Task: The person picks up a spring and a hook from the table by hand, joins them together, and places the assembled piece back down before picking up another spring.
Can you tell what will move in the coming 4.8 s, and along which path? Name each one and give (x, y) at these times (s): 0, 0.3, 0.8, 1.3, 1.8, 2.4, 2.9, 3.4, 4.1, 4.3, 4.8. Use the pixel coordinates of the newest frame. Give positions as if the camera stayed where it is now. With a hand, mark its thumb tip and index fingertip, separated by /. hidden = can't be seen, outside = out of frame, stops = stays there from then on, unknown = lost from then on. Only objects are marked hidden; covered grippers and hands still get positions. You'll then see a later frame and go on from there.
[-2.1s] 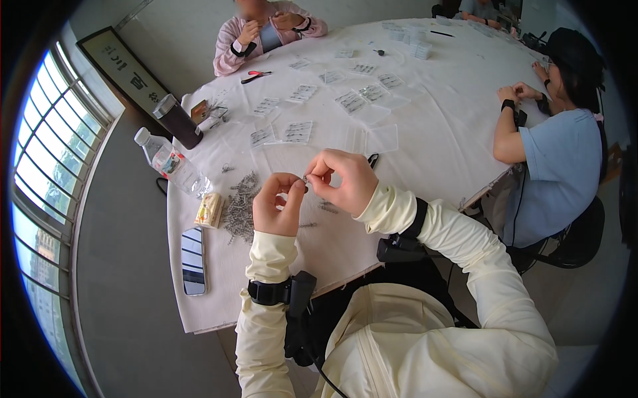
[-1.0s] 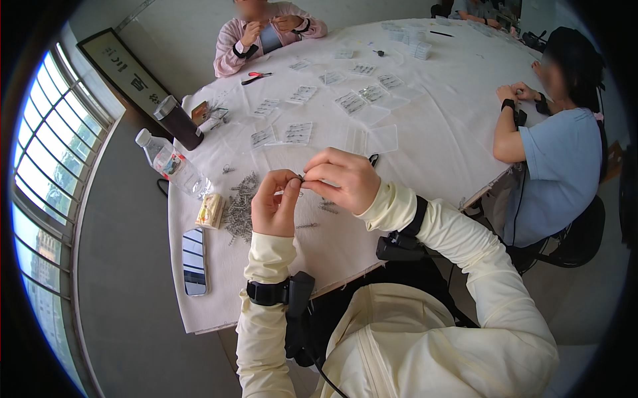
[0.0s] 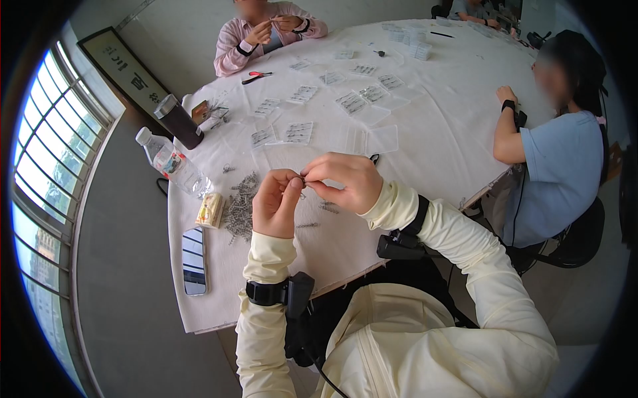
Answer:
right hand: (313, 187)/(312, 179) (314, 185)/(312, 179) (313, 184)/(314, 177) (312, 185)/(315, 178) (312, 184)/(319, 177) (313, 183)/(323, 172) (315, 188)/(311, 182) (318, 176)/(319, 171) (317, 177)/(319, 172) (315, 181)/(315, 174) (314, 183)/(315, 176)

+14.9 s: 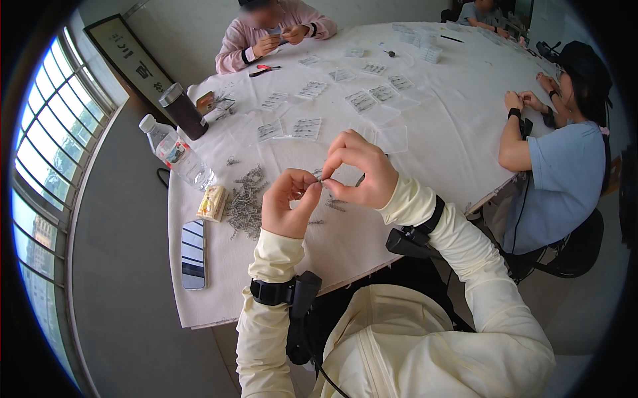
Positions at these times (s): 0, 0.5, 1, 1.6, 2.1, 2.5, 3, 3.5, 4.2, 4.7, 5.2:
left hand: (316, 186)/(313, 184) (319, 187)/(315, 185) (319, 189)/(316, 185) (320, 188)/(318, 185) (318, 187)/(318, 185) (315, 185)/(317, 184) (316, 185)/(318, 176) (316, 183)/(313, 174) (315, 186)/(313, 176) (309, 181)/(309, 172) (321, 180)/(317, 171)
right hand: (334, 182)/(334, 175) (332, 182)/(333, 176) (334, 183)/(333, 177) (336, 184)/(334, 177) (336, 183)/(333, 177) (336, 184)/(332, 179) (332, 173)/(331, 168) (332, 171)/(335, 165) (336, 168)/(338, 164) (328, 181)/(325, 176) (336, 172)/(337, 166)

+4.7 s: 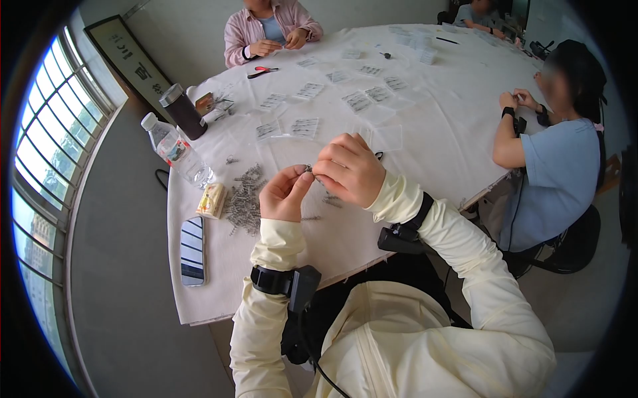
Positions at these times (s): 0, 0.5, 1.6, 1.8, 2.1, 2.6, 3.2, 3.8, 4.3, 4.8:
metal spring and hook assembly: (308, 170) (324, 171) (464, 114) (461, 114) (463, 115) (466, 116) hidden hidden hidden hidden
small metal fishing hook: hidden hidden hidden hidden hidden (321, 174) (322, 176) (320, 173) (319, 171) (321, 156)
left hand: (306, 177)/(306, 169) (318, 176)/(315, 168) (313, 176)/(309, 172) (310, 178)/(310, 174) (293, 172)/(297, 166) (297, 182)/(297, 177) (314, 189)/(313, 184) (301, 197)/(302, 189) (307, 189)/(308, 185) (299, 178)/(295, 171)
right hand: (325, 176)/(322, 171) (333, 167)/(334, 161) (463, 107)/(461, 105) (459, 108)/(458, 106) (416, 112)/(415, 108) (341, 180)/(338, 176) (332, 183)/(332, 177) (334, 193)/(328, 194) (325, 172)/(322, 166) (326, 164)/(326, 154)

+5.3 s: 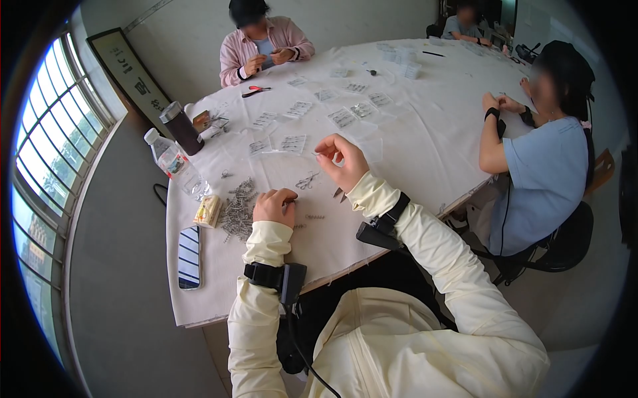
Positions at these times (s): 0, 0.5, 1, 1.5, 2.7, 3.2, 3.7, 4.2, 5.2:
small metal fishing hook: (316, 153) (309, 168) (303, 182) stops
small metal coil spring: (294, 201) (297, 185) stops
left hand: (287, 202)/(291, 193) (294, 192)/(296, 186) stops
right hand: (319, 157)/(320, 150) (313, 171)/(313, 162) (308, 183)/(315, 170) (307, 184)/(305, 174) (304, 186)/(304, 180) stops

